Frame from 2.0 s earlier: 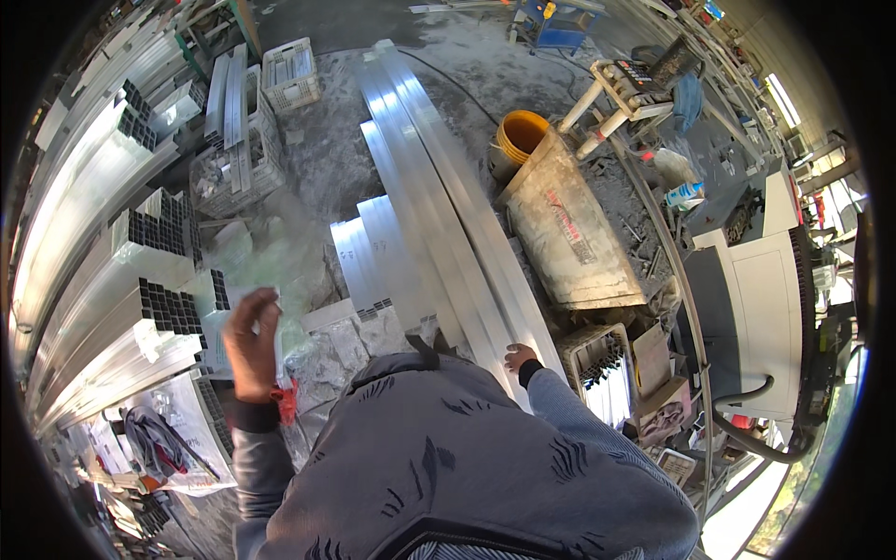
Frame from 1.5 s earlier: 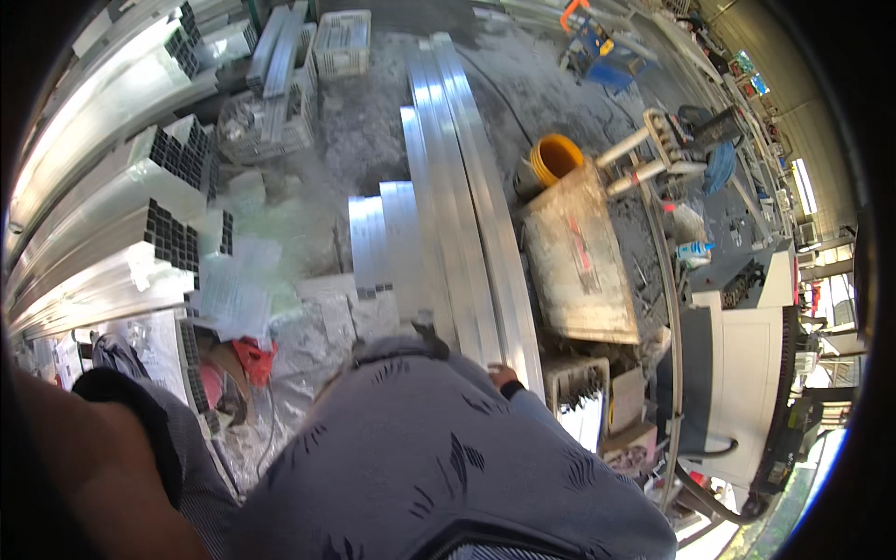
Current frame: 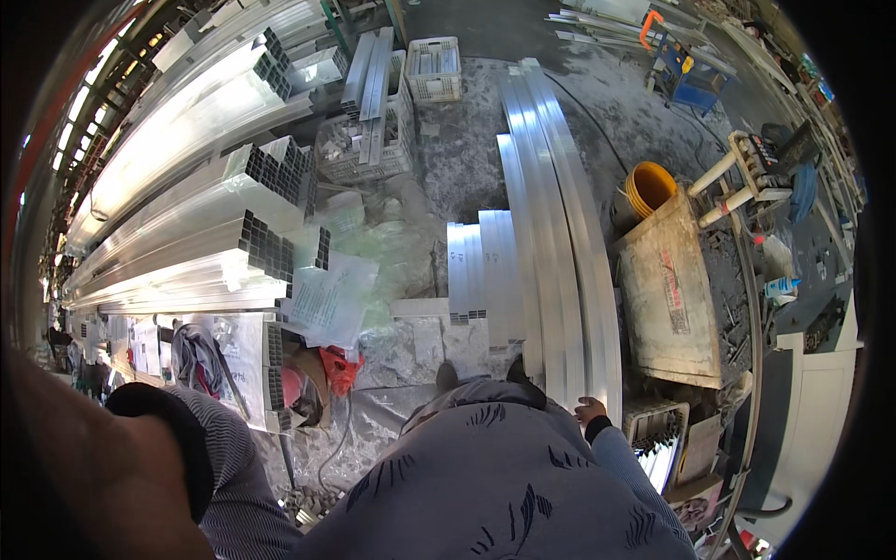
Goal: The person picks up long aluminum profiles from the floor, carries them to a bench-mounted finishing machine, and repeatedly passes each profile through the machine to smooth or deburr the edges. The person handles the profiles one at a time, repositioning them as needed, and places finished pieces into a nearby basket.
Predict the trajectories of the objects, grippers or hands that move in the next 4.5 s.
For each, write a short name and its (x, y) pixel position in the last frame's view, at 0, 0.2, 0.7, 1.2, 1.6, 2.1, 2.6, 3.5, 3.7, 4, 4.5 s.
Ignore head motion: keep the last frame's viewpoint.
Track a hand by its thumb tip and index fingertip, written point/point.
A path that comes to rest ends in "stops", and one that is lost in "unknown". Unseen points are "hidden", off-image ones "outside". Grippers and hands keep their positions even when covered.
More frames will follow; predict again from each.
left hand: (96, 366)/(47, 304) (258, 272)/(239, 227) (402, 460)/(395, 456) (398, 388)/(395, 386) (391, 381)/(382, 374) (395, 388)/(386, 363) (388, 386)/(381, 359) (390, 380)/(385, 353) (390, 381)/(385, 353) (390, 382)/(385, 354) (400, 381)/(392, 356)
right hand: (575, 410)/(576, 400) (570, 414)/(572, 403) (573, 413)/(575, 402) (567, 392)/(569, 383) (491, 382)/(496, 378) (472, 335)/(470, 334) (477, 323)/(480, 322) (466, 325)/(470, 325) (467, 325)/(472, 325) (468, 320)/(480, 320) (477, 308)/(487, 315)

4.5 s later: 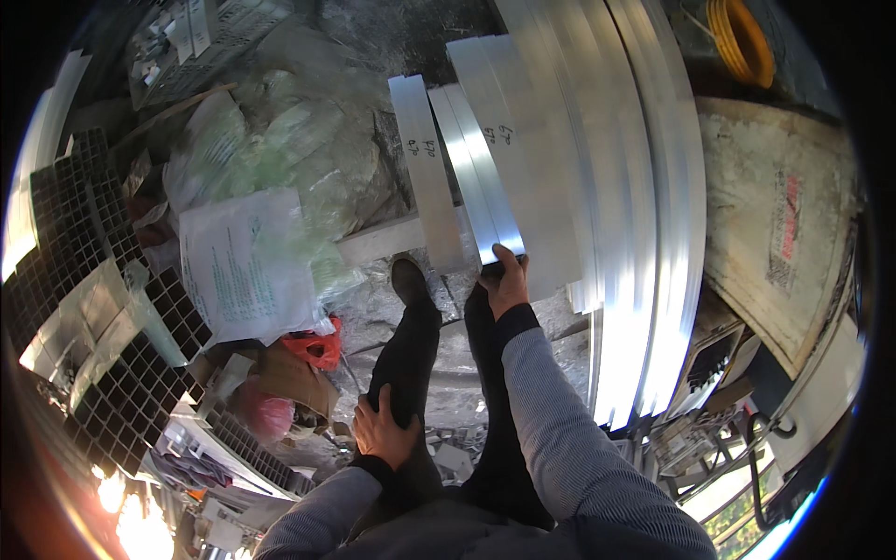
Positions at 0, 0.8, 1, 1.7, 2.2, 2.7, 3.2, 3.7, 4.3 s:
short aluminum tube bundle: (477, 172) (545, 324) (579, 360) (680, 220) hidden hidden hidden hidden hidden
left hand: (412, 420)/(384, 386) (421, 404)/(395, 370) (406, 412)/(393, 384) (320, 307)/(313, 317) (197, 95)/(206, 121) unknown
right hand: (496, 250)/(509, 242) (563, 404)/(570, 392) (575, 432)/(590, 412) (672, 353)/(662, 340) (824, 111)/(736, 106) unknown

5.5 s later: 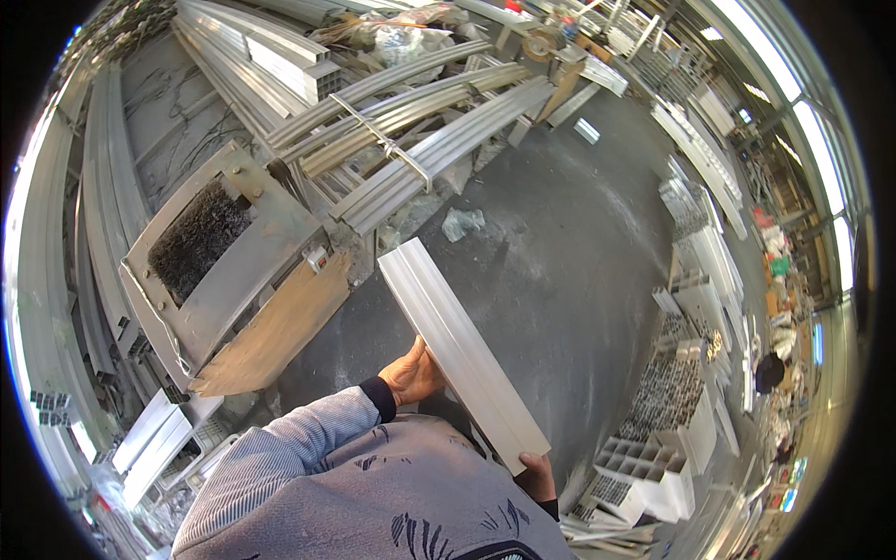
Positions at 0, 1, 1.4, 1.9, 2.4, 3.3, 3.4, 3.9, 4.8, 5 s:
short aluminum tube bundle: (463, 353) (391, 157) (377, 160) (376, 150) (375, 143) (375, 143) (375, 143) hidden hidden hidden
left hand: (418, 333)/(459, 338) (355, 166)/(381, 167) (362, 164)/(370, 183) (388, 169)/(383, 189) (412, 347)/(415, 360) (455, 496)/(458, 493) (464, 493)/(467, 488) (425, 521)/(427, 518) outside outside
right hand: (526, 456)/(518, 428) (444, 201)/(446, 201) (425, 205)/(427, 203) (454, 216)/(453, 214) (504, 252)/(497, 247) (403, 310)/(389, 302) (389, 328)/(375, 320) (303, 425)/(294, 418) (264, 490)/(260, 479) (256, 500)/(253, 487)

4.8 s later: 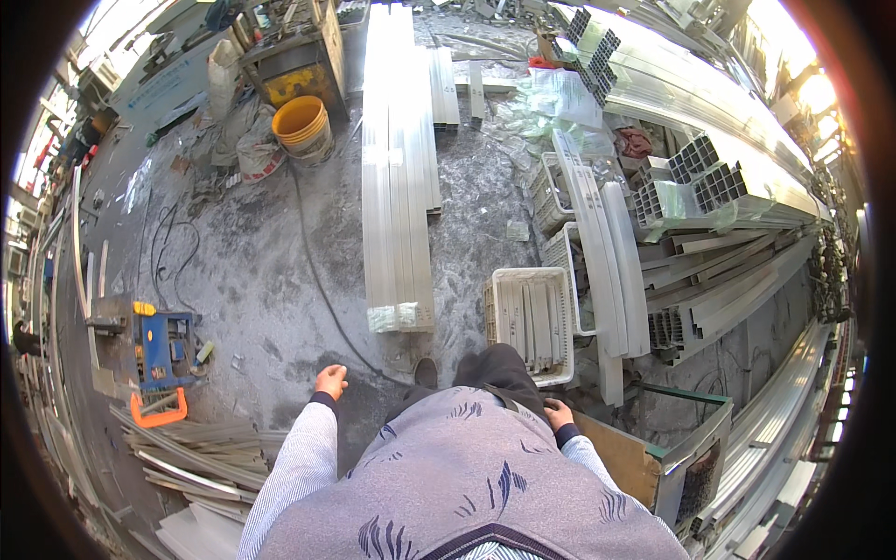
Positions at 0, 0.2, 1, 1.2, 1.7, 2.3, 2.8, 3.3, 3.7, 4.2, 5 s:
left hand: (344, 369)/(342, 369) (355, 352)/(355, 353) (407, 250)/(399, 254) (408, 237)/(400, 245) (428, 138)/(423, 147) (469, 160)/(470, 170) (484, 122)/(482, 131) (468, 133)/(465, 145) (456, 128)/(458, 147) (453, 125)/(457, 139) (459, 124)/(458, 135)
right hand: (540, 408)/(543, 400) (535, 387)/(540, 382) (573, 258)/(576, 255) (582, 265)/(584, 266) (547, 122)/(549, 126) (518, 95)/(511, 94) (533, 105)/(528, 99) (535, 104)/(534, 100) (538, 99)/(535, 96) (530, 89)/(525, 87) (524, 83)/(518, 80)

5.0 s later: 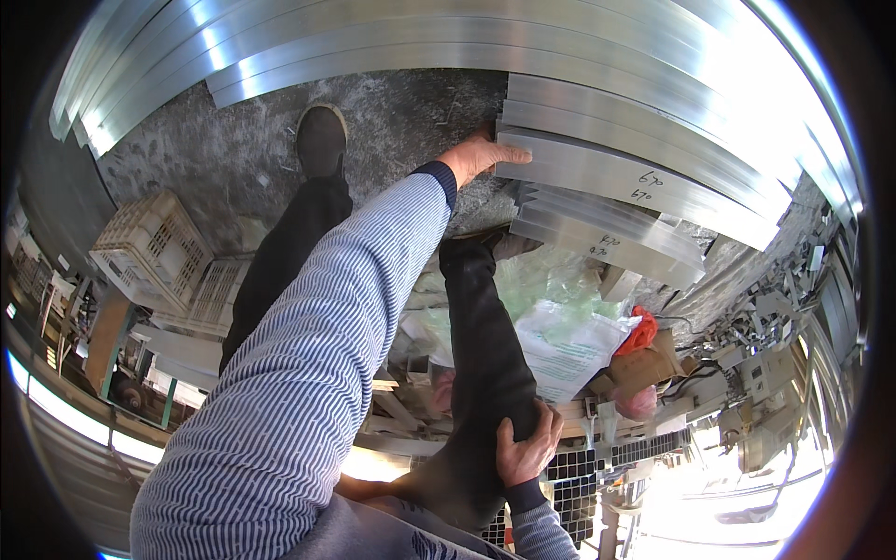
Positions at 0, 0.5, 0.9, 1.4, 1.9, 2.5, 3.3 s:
long aluminum tube bundle marked 670: (655, 140) (655, 140) (658, 130) (654, 137) (653, 152) (709, 236) (713, 396)
left hand: (531, 160)/(520, 136) (536, 163)/(518, 125) (555, 112)/(539, 97) (557, 112)/(543, 85) (536, 130)/(509, 97) (540, 226)/(502, 178) (419, 425)/(354, 315)
right hand: (506, 423)/(538, 402) (521, 419)/(552, 398) (528, 417)/(558, 395) (520, 420)/(551, 399) (497, 415)/(528, 395) (517, 352)/(538, 333) unknown

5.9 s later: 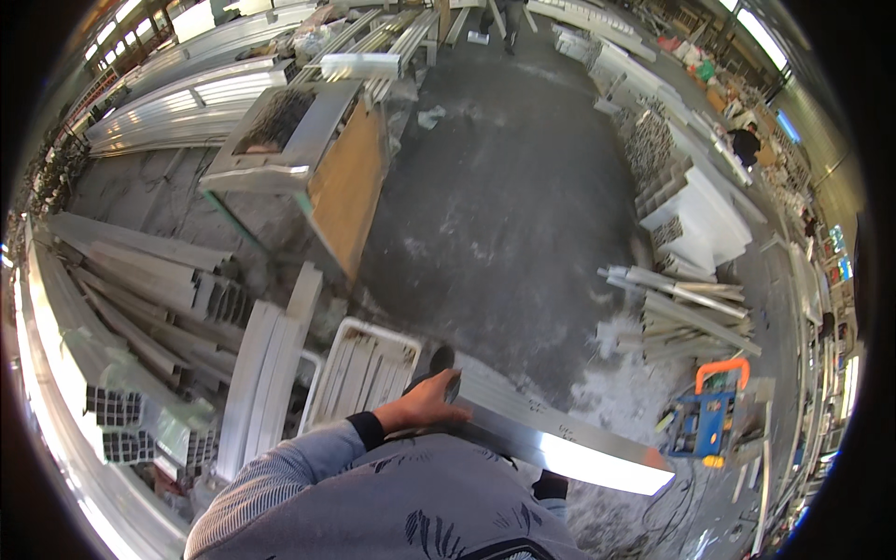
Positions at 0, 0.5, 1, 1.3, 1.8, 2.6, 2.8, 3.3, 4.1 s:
long aluminum tube bundle marked 670: (560, 434) (548, 264) (471, 114) (437, 80) (402, 44) (374, 57) (368, 59) (367, 63) (363, 57)
left hand: (466, 417)/(456, 374) (438, 285)/(418, 257) (420, 175)/(394, 168) (425, 129)/(394, 135) (417, 70)/(393, 90) (426, 49)/(418, 69) (421, 52)/(414, 73) (420, 63)/(413, 86) (482, 154)/(483, 172)

